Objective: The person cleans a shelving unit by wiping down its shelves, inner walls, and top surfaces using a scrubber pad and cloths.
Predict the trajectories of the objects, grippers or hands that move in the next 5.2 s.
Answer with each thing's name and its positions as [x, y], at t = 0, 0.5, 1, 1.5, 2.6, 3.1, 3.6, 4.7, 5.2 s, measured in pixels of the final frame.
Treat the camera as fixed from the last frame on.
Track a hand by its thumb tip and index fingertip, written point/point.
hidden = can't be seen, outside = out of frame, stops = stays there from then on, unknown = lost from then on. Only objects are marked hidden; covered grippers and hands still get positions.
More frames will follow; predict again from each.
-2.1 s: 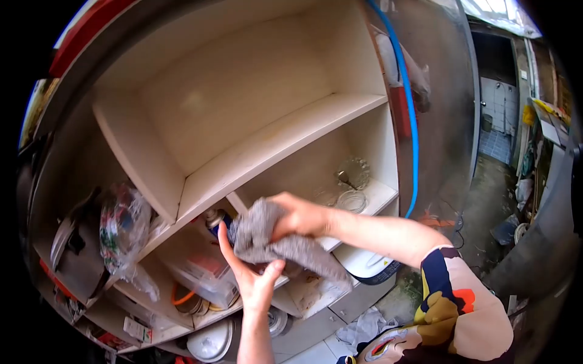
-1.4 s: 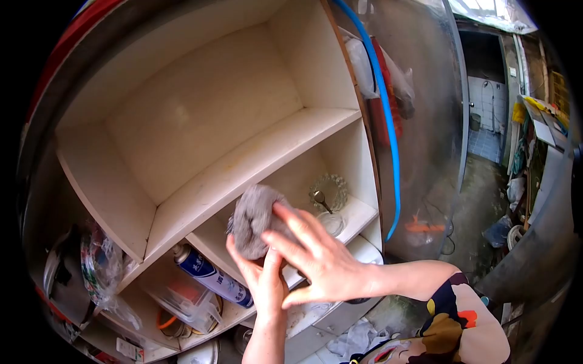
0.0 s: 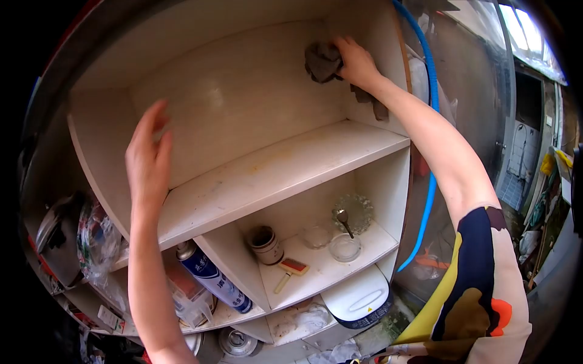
gray cloth with steel scrubber pad: [328, 66] [330, 112] [289, 113] [268, 127] [333, 110] [334, 111] [328, 97] [340, 119] [312, 129]
left hand: [165, 134]/[163, 103] [163, 199]/[166, 190] [160, 206]/[164, 196] [159, 210]/[165, 197] [158, 207]/[164, 194] [157, 206]/[160, 195] [158, 206]/[161, 194] [162, 208]/[162, 198] [149, 209]/[149, 203]
right hand: [338, 67]/[329, 44] [337, 104]/[320, 97] [296, 105]/[282, 94] [279, 116]/[270, 106] [327, 102]/[325, 99] [330, 104]/[326, 102] [331, 88]/[328, 85] [337, 111]/[335, 94] [301, 132]/[302, 116]

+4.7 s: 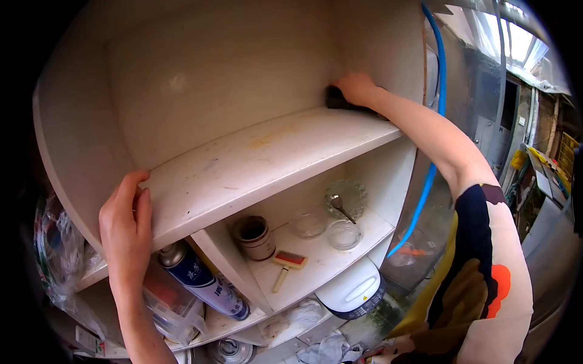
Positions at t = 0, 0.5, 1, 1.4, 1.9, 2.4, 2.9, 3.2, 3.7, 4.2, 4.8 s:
gray cloth with steel scrubber pad: [343, 99] [319, 105] [164, 168] [140, 208] [257, 106] [375, 111] [256, 155] [165, 235] [311, 159] [397, 100] [385, 97]
left hand: [142, 193]/[143, 178] [124, 194]/[125, 185] [91, 241]/[88, 234] [92, 243]/[96, 245] [94, 240]/[95, 241] [94, 242]/[98, 246] [94, 241]/[97, 243] [96, 237]/[97, 236] [91, 242]/[93, 241] [90, 245]/[94, 244] [90, 247]/[93, 247]
right hand: [341, 90]/[339, 74] [311, 106]/[307, 91] [151, 171]/[149, 150] [126, 215]/[113, 192] [236, 89]/[219, 65] [357, 109]/[353, 82] [227, 165]/[223, 131] [122, 239]/[119, 204] [303, 178]/[298, 135] [392, 99]/[382, 79] [390, 106]/[390, 106]

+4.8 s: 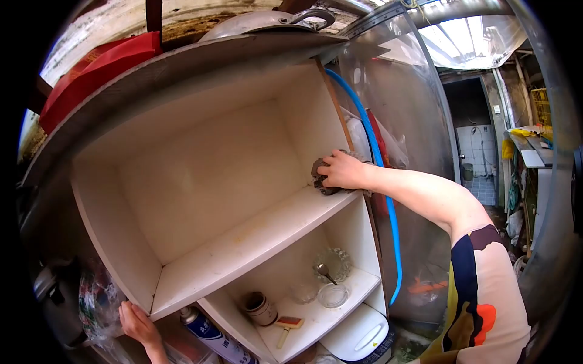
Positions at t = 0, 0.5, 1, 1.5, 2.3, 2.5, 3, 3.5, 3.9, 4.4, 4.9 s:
gray cloth with steel scrubber pad: [326, 177] [299, 96] [232, 118] [135, 171] [111, 171] [156, 151] [279, 117] [325, 128] [302, 155] [308, 193] [234, 228]
right hand: [332, 183]/[332, 183] [296, 77]/[307, 61] [225, 94]/[235, 80] [121, 149]/[123, 129] [94, 164]/[94, 161] [137, 137]/[129, 132] [267, 89]/[259, 83] [306, 82]/[306, 66] [283, 122]/[280, 105] [293, 201]/[300, 184] [223, 235]/[223, 219]

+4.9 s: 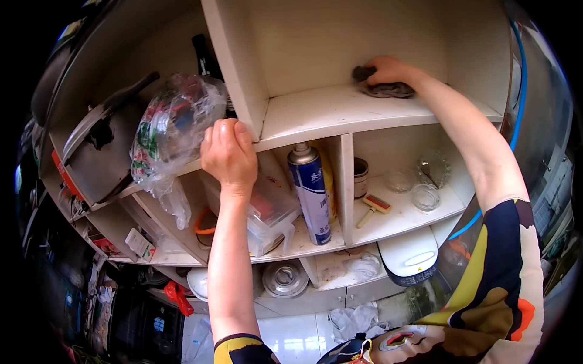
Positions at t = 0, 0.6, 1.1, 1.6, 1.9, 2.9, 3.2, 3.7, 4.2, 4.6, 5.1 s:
gray cloth with steel scrubber pad: [378, 84] [296, 122] [268, 165] [309, 149] [269, 151] [438, 139] [491, 135] [500, 156] [409, 267] [397, 292] [418, 279]
left hand: [240, 123]/[239, 126] [241, 123]/[239, 126] [220, 131]/[222, 118] [216, 125]/[220, 108] [205, 112]/[224, 111] [208, 116]/[220, 113] [206, 117]/[217, 116] [212, 147]/[214, 133] [402, 297]/[386, 283] [394, 305]/[386, 292] [351, 253]/[345, 245]
right hand: [366, 84]/[366, 71] [282, 122]/[270, 104] [280, 157]/[248, 147] [309, 156]/[312, 153] [260, 167]/[257, 164] [442, 126]/[441, 108] [493, 124]/[496, 107] [503, 144]/[510, 129] [411, 262]/[413, 248] [396, 294]/[395, 279] [419, 280]/[419, 271]

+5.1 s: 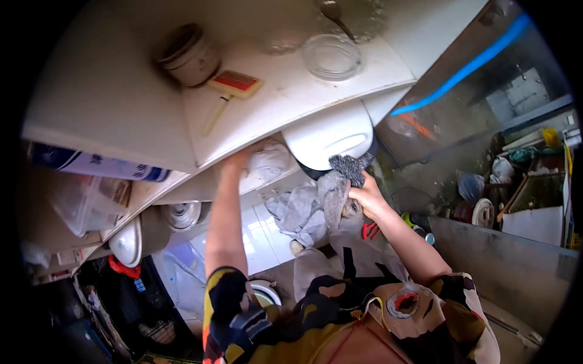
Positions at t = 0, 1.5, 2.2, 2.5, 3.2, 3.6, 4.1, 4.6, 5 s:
gray cloth with steel scrubber pad: [342, 187] [274, 165] [234, 162] stops
pinkish-brown towel: hidden [212, 272] [204, 286] [219, 251] hidden hidden hidden hidden hidden
left hand: [247, 147]/[238, 137] [232, 275]/[211, 259] [189, 287]/[187, 271] [200, 293]/[186, 272] unknown
right hand: [341, 190]/[342, 172] [271, 150]/[270, 143] [228, 192]/[227, 185] [250, 270]/[238, 258] unknown

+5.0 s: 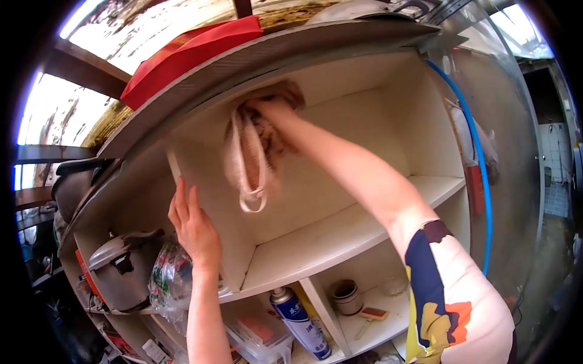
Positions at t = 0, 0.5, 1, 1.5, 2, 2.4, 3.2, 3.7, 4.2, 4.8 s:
pinkish-brown towel: [257, 138] [401, 91] [292, 124] [245, 154] [406, 94] [421, 101] [387, 120] [408, 170] [426, 128] [409, 130]
left hand: [197, 214]/[193, 185] [196, 215]/[194, 186] [198, 214]/[197, 190] [201, 215]/[198, 200] [198, 216]/[200, 196] [195, 212]/[196, 196] [189, 211]/[195, 198] [189, 210]/[196, 200] [189, 208]/[196, 198] [193, 214]/[200, 199]
right hand: [243, 102]/[251, 104] [397, 52]/[401, 51] [270, 74]/[279, 70] [232, 111]/[237, 107] [385, 74]/[383, 70] [402, 85]/[400, 68] [383, 114]/[381, 108] [418, 168]/[417, 166] [429, 111]/[428, 109] [407, 111]/[404, 109]

